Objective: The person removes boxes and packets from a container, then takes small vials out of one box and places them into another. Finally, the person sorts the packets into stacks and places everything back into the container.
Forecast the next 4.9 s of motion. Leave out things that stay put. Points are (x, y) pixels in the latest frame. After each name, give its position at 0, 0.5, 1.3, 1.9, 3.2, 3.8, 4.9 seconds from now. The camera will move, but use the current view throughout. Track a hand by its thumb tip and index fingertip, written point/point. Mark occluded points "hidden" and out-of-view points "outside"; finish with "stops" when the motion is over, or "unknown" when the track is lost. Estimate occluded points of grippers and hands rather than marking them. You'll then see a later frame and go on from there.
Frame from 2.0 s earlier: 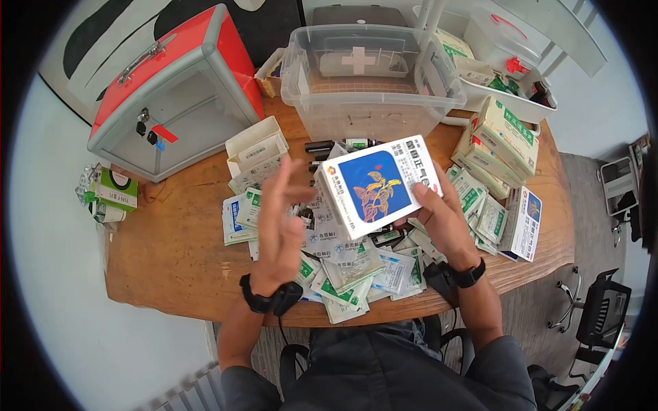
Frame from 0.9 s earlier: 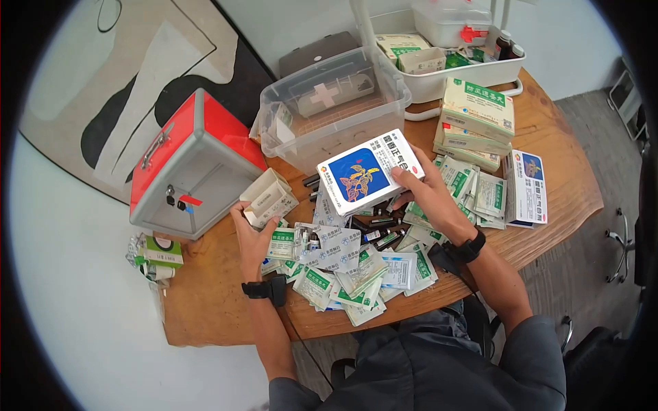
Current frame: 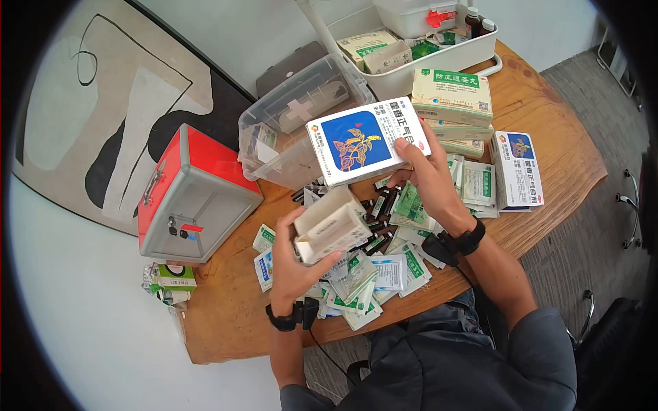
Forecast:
white medicine box with large blue plant picture: (368, 141) (362, 148) (336, 196) (336, 227) (251, 208) (254, 222) (256, 208)
open cream carton with green landscape picture: (335, 235) (379, 227) (378, 232) stops
open cream carton: (327, 211) (371, 204) hidden hidden (358, 204) (358, 204) (364, 205)
left hand: (338, 253)/(303, 210) (383, 250)/(347, 198) (324, 221)/(300, 188) (332, 270)/(322, 216) (265, 219)/(252, 206) (265, 237)/(256, 221) (268, 238)/(249, 217)
right hand: (398, 138)/(398, 116) (391, 147)/(393, 118) (363, 198)/(365, 135) (353, 226)/(350, 153) (367, 181)/(365, 170) (364, 184)/(362, 174) (380, 242)/(356, 188)

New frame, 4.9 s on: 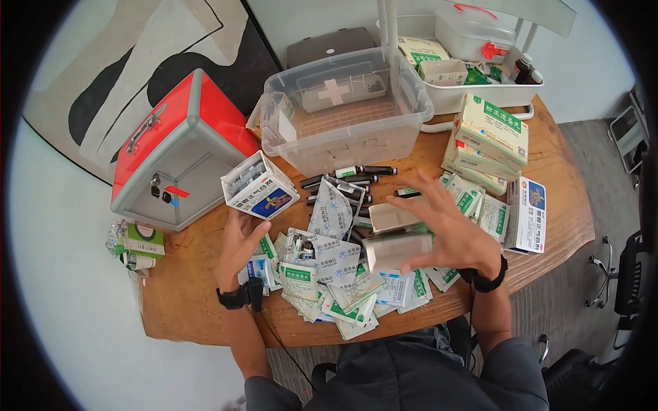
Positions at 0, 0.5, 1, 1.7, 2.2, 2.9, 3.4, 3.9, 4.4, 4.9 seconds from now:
white medicine box with small blue plant picture: (526, 215) (526, 215) (526, 215) (526, 215) (526, 215) (527, 238) (319, 250) (304, 227) (302, 225) (277, 213)
open cream carton with green landscape picture: (399, 251) (392, 232) (404, 208) (413, 193) (413, 182) stops
open cream carton: (394, 216) (393, 203) (416, 177) (412, 158) (408, 152) stops
left hand: (266, 224)/(248, 194) (258, 219)/(250, 221) (316, 253)/(303, 232) (320, 254)/(308, 230) (312, 243)/(296, 217) (299, 239)/(293, 218) (277, 258)/(272, 209) (273, 242)/(252, 203) (268, 235)/(257, 208) (241, 231)/(233, 205)
right hand: (404, 259)/(396, 197) (396, 252)/(393, 207) (409, 210)/(422, 184) (422, 190)/(427, 164) (453, 202)/(461, 170) (520, 261)/(547, 208) (348, 283)/(311, 236) (363, 221)/(366, 204) (363, 224)/(359, 216) (339, 261)/(350, 242)

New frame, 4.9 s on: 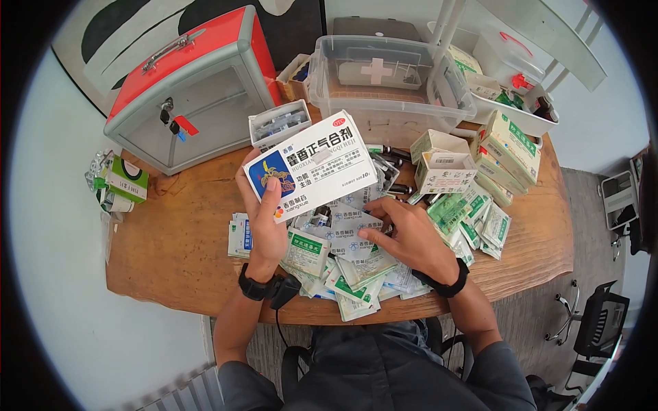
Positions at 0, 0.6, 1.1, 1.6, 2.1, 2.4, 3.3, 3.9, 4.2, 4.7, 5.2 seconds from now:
white medicine box with small blue plant picture: (311, 166) (300, 165) (320, 176) (324, 183) (339, 194) (340, 199) (299, 196) (302, 195) (305, 193) stops
vial tray with torn foil cover: (344, 230) (395, 191) (429, 175) (421, 189) (415, 198) (409, 202) hidden hidden hidden hidden hidden
foil-covered vial tray: (376, 182) (376, 182) (376, 182) (376, 182) (376, 182) (376, 182) (370, 178) (392, 202) (433, 169) (420, 176) (405, 177)
left hand: (268, 177)/(258, 149) (257, 175)/(252, 147) (282, 177)/(279, 152) (288, 175)/(287, 155) (304, 180)/(305, 160) (301, 180)/(306, 160) (255, 185)/(268, 170) (261, 186)/(272, 172) stops
right hand: (363, 232)/(375, 215) (433, 183)/(431, 184) (469, 167)/(465, 166) (452, 176)/(448, 175) (423, 179)/(421, 178) (405, 187)/(403, 176) (365, 191)/(380, 148) (397, 194)/(404, 190) (446, 168)/(446, 161) (431, 175)/(427, 162) (422, 178)/(415, 167)

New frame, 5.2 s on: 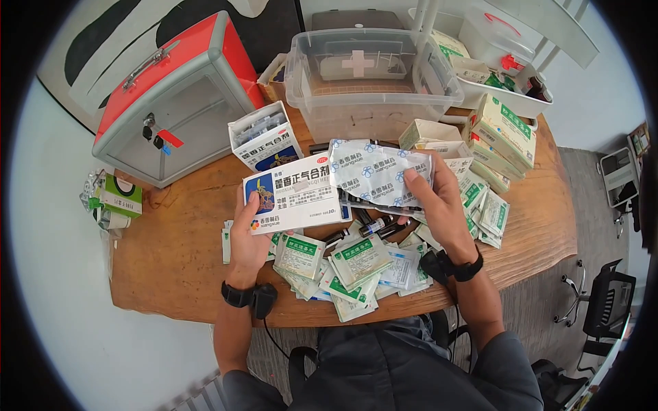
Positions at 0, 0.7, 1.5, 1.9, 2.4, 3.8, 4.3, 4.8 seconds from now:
white medicine box with small blue plant picture: (295, 195) (293, 197) (298, 203) (300, 206) (299, 207) (326, 215) (318, 206) (322, 207)
foil-covered vial tray: (381, 177) (385, 190) (393, 191) (394, 194) (392, 196) (407, 201) (384, 195) (379, 196)
left hand: (249, 194)/(262, 177) (244, 190)/(261, 173) (246, 192)/(265, 172) (249, 192)/(267, 171) (248, 192)/(269, 173) (280, 207)/(284, 181) (270, 203)/(274, 179) (270, 203)/(276, 179)
right hand: (408, 172)/(402, 161) (411, 181)/(404, 166) (396, 192)/(411, 146) (386, 208)/(407, 144) (386, 208)/(400, 153) (394, 188)/(412, 170) (393, 190)/(390, 164) (383, 197)/(372, 172)

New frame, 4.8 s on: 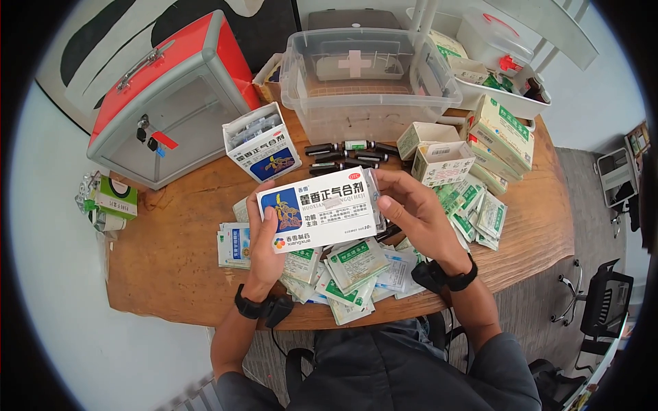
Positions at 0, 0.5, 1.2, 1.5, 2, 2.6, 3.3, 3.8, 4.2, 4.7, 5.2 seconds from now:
white medicine box with small blue plant picture: (318, 211) (318, 212) (325, 207) (332, 203) (334, 208) (299, 190) (208, 187) (215, 173) stops
left hand: (265, 206)/(271, 181) (268, 206)/(274, 182) (294, 222)/(270, 182) (312, 233)/(286, 183) (320, 241)/(302, 200) (311, 227)/(296, 191) (226, 205)/(207, 187) (231, 191)/(211, 173) (240, 191)/(216, 172) (240, 213)/(224, 194) (300, 278)/(254, 230)
right hand: (380, 201)/(368, 175) (371, 212)/(363, 180) (356, 223)/(359, 178) (363, 214)/(372, 166) (358, 230)/(368, 174) (360, 218)/(363, 171) (375, 207)/(374, 185) (374, 209)/(373, 191) (371, 217)/(369, 194) (376, 220)/(366, 194) (382, 216)/(373, 191)

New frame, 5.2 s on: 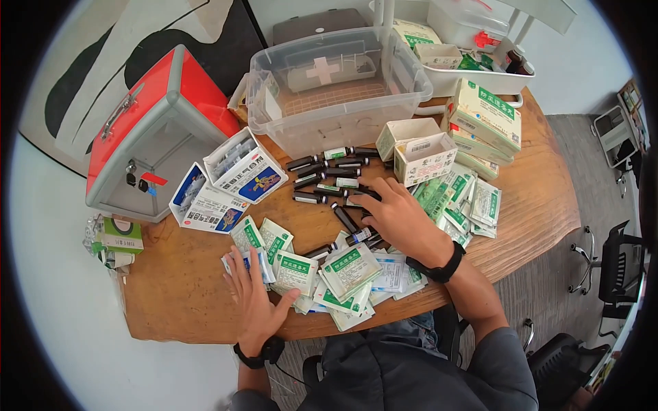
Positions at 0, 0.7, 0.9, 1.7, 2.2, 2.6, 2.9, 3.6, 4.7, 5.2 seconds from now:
open cream carton with green landscape picture: (426, 159) (426, 159) (426, 159) (414, 169) (292, 235) (295, 233) (304, 233) (315, 223) (302, 217) (304, 218)
small brown vial with blue cap: (374, 241) (374, 241) (374, 241) (374, 241) hidden hidden hidden (334, 239) (293, 236) (295, 237)
left hand: (299, 291)/(249, 251) (339, 291)/(315, 242) (331, 270)/(319, 233) (327, 253)/(314, 215) (271, 225)/(282, 196) (267, 249)/(270, 199) (292, 257)/(278, 216) (312, 243)/(281, 229) (305, 234)/(286, 205) (307, 234)/(289, 207)
right hand: (369, 222)/(355, 199) (368, 219)/(359, 198) (367, 212)/(357, 193) (419, 194)/(417, 186) (312, 257)/(294, 247) (339, 250)/(341, 239) (345, 236)/(341, 222) (332, 253)/(329, 245) (363, 237)/(360, 230) (372, 233)/(366, 226)

